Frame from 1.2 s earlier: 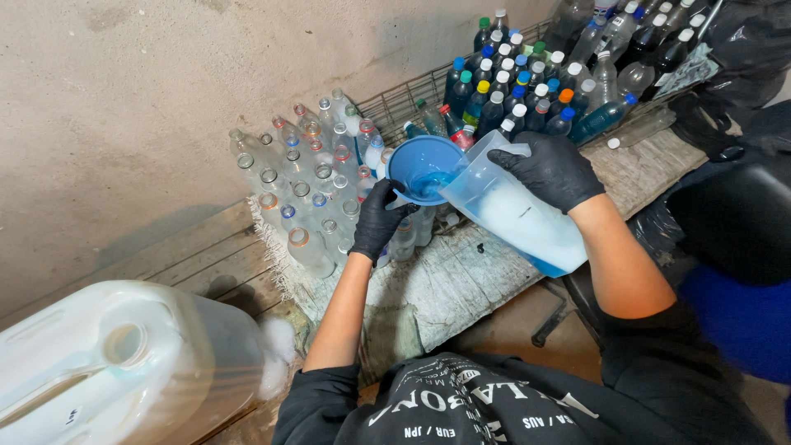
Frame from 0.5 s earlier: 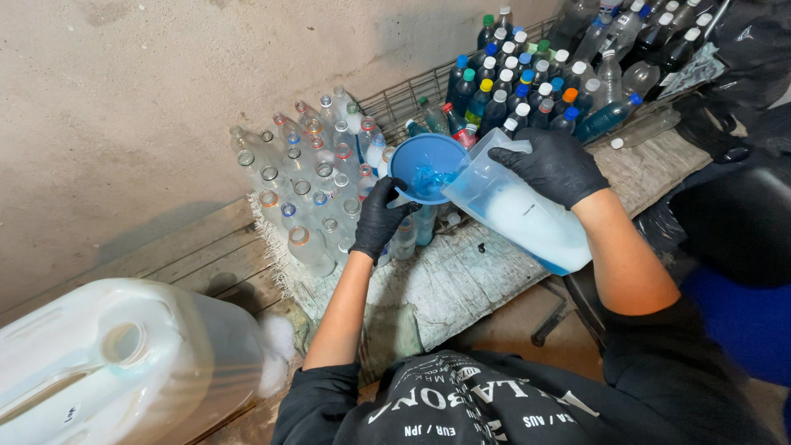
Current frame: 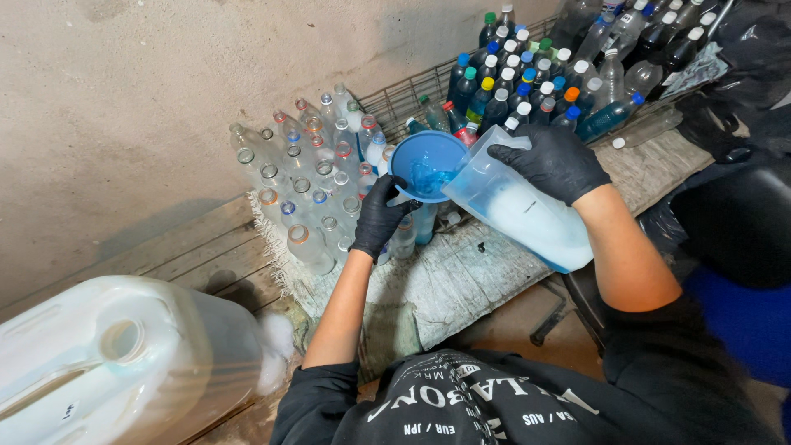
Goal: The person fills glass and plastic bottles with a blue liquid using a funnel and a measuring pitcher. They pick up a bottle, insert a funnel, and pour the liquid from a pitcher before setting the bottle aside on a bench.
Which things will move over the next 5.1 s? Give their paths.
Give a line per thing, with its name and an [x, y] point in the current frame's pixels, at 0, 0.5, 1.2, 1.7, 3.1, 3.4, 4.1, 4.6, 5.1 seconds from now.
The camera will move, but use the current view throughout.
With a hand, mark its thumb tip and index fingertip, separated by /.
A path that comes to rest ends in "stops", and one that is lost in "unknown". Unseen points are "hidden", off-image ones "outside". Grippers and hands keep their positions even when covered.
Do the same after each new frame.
blue plastic funnel: [429, 167] [429, 167] [429, 166] [429, 165] [400, 188] stops
translucent measuring pitcher: [517, 201] [518, 201] [517, 202] [518, 201] [496, 209] [498, 212] [501, 207] [498, 191] [490, 198]
left hand: [419, 202]/[405, 186] [420, 201]/[405, 185] [420, 201]/[405, 186] [420, 200]/[405, 184] [395, 226]/[379, 209] [398, 228]/[382, 210] stops
right hand: [490, 142]/[514, 137] [491, 144]/[516, 135] [493, 143]/[515, 139] [496, 145]/[516, 138] [477, 174]/[490, 156] [470, 175]/[487, 161] [461, 175]/[475, 158] [454, 164]/[468, 151] [446, 167]/[463, 153]

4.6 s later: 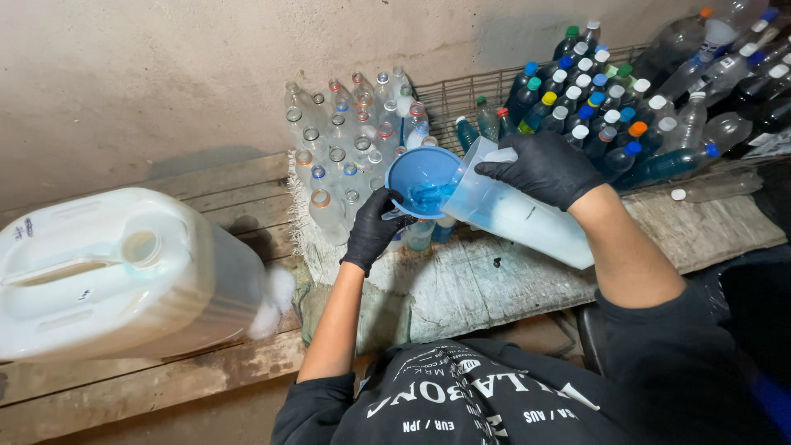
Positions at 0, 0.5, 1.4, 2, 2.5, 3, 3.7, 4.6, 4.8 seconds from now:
blue plastic funnel: [425, 183] [426, 182] [427, 182] [426, 181] [427, 180] [425, 180] [412, 158] [304, 256] [321, 270]
translucent measuring pitcher: [517, 205] [507, 210] [514, 212] [516, 210] [517, 211] [516, 211] [510, 181] [470, 216] [442, 238]
left hand: [413, 220]/[400, 200] [417, 218]/[403, 200] [421, 217]/[403, 199] [422, 217]/[405, 199] [423, 217]/[406, 200] [422, 216]/[404, 199] [406, 198]/[388, 180] [317, 291]/[294, 287] [328, 301]/[313, 296]
right hand: [479, 166]/[499, 158] [470, 168]/[493, 158] [478, 167]/[504, 153] [475, 169]/[499, 156] [478, 169]/[502, 156] [478, 170]/[501, 158] [522, 141]/[539, 130] [521, 193]/[519, 192] [487, 219]/[487, 218]

